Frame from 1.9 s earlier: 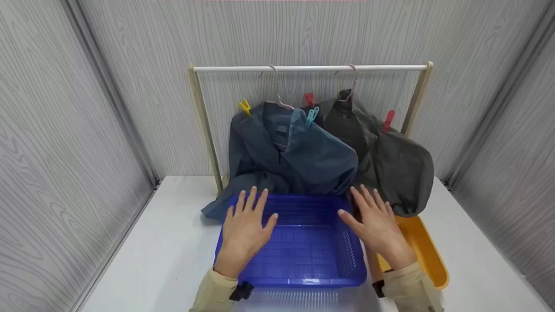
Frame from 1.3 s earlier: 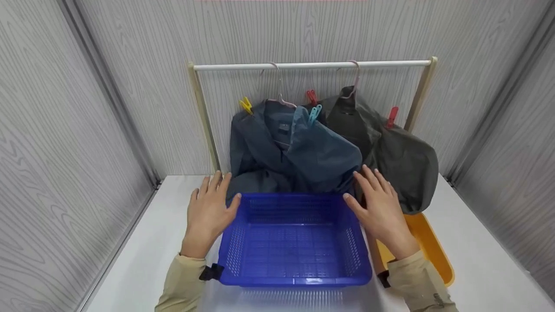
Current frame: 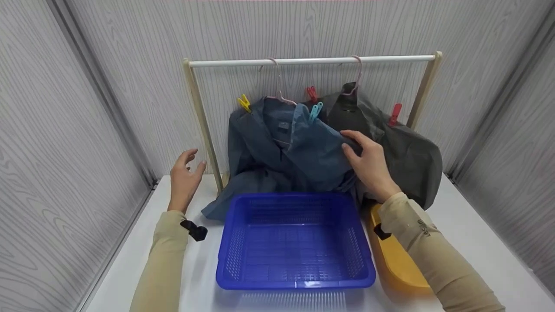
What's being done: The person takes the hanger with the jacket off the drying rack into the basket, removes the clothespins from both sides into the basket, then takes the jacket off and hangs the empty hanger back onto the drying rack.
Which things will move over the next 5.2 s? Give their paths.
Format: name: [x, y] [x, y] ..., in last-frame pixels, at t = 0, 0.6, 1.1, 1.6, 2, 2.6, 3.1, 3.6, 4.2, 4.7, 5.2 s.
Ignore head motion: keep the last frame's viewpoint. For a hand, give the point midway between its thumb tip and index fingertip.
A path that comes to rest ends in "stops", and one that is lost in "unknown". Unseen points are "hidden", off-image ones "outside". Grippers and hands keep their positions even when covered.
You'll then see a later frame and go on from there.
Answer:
blue jacket: [288, 156] [287, 155] [288, 153] [287, 148] [289, 158] [290, 176] [291, 191] [292, 195] [292, 201] [290, 199] [295, 202]
pink wire hanger: [281, 101] [281, 102] [283, 100] [286, 91] [288, 106] [297, 136] [294, 157] [294, 166] [295, 180] [292, 182] [297, 175]
yellow clothespin: [245, 103] [245, 103] [245, 103] [243, 93] [237, 110] [243, 142] [242, 164] [243, 171] [238, 185] [236, 185] [243, 186]
teal clothespin: [316, 111] [316, 111] [318, 109] [324, 100] [331, 117] [341, 150] [338, 170] [335, 178] [338, 188] [336, 190] [341, 183]
left hand: [198, 151] [203, 136] [204, 137] [205, 138] [205, 138] [204, 138] [204, 140] [219, 165] [219, 189] [219, 187] [217, 194]
right hand: [338, 134] [329, 132] [334, 126] [339, 119] [348, 135] [357, 168] [354, 187] [351, 196] [360, 197] [364, 200] [367, 198]

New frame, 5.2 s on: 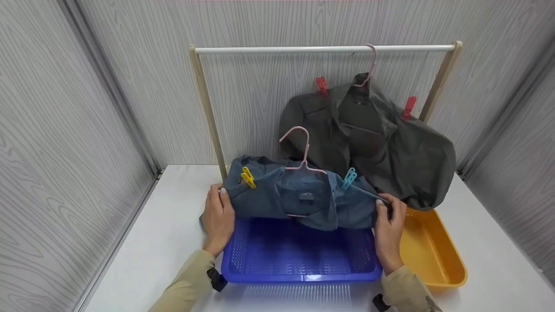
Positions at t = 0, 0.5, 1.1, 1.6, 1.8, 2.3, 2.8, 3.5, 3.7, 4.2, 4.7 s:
pink wire hanger: [304, 168] [303, 175] [303, 173] [300, 173] [301, 173] [300, 174] [301, 180] stops
yellow clothespin: [248, 178] [247, 191] [248, 186] [248, 184] [247, 184] [246, 186] [242, 192] stops
teal clothespin: [349, 178] [348, 182] [348, 181] [345, 181] [345, 181] [345, 181] [348, 187] [346, 188] [347, 188] [354, 188] [388, 194]
left hand: [223, 185] [228, 198] [232, 193] [241, 176] [240, 176] [240, 185] [232, 198] stops
right hand: [375, 194] [376, 196] [378, 197] [376, 198] [375, 198] [377, 199] [376, 195] [343, 181] [343, 182] [356, 179] [389, 185]

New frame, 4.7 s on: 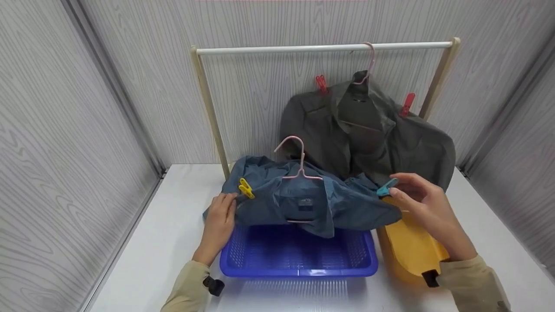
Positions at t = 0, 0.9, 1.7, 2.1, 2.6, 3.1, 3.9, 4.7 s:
blue jacket: [303, 197] [303, 197] [305, 197] [305, 197] [305, 196] [307, 195] [305, 195] [301, 209]
pink wire hanger: [302, 177] [301, 177] [304, 176] [304, 176] [305, 175] [308, 173] [311, 172] [312, 170]
teal clothespin: [387, 188] [429, 217] [408, 260] [408, 260] [408, 260] [408, 260] hidden hidden
right hand: [388, 180] [427, 211] [419, 215] [409, 213] [392, 204] [380, 197] [313, 181] [258, 179]

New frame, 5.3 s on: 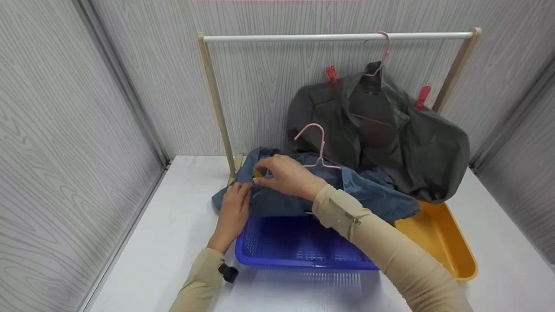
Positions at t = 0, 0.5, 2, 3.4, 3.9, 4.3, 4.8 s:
blue jacket: [305, 203] [304, 205] [309, 189] [314, 188] stops
yellow clothespin: [258, 175] [260, 177] [327, 186] [464, 210] [449, 221] [434, 236] [434, 236]
right hand: [251, 174] [254, 172] [329, 180] [470, 205] [456, 208] [438, 206] [413, 193]

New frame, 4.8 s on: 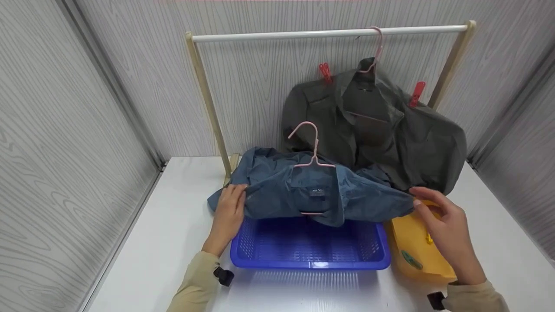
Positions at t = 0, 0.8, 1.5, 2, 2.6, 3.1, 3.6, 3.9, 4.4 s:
pink wire hanger: [315, 164] [311, 162] [308, 166] [311, 170] [307, 176] [311, 179] [315, 184] [304, 177] [307, 178]
left hand: [244, 186] [239, 185] [240, 188] [252, 188] [266, 183] [266, 185] [267, 186] [258, 183] [261, 184]
right hand: [409, 191] [392, 189] [381, 190] [385, 192] [382, 193] [363, 185] [326, 185] [350, 183] [382, 189]

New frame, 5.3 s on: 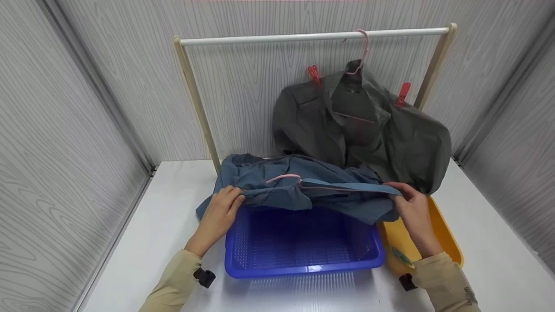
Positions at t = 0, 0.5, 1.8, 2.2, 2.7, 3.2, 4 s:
pink wire hanger: [300, 185] [308, 179] [300, 171] [299, 170] [297, 170] [299, 176] [300, 169]
left hand: [242, 194] [232, 196] [232, 187] [230, 187] [229, 189] stops
right hand: [385, 184] [392, 183] [386, 184] [376, 196] [368, 196] [376, 197] [337, 224]

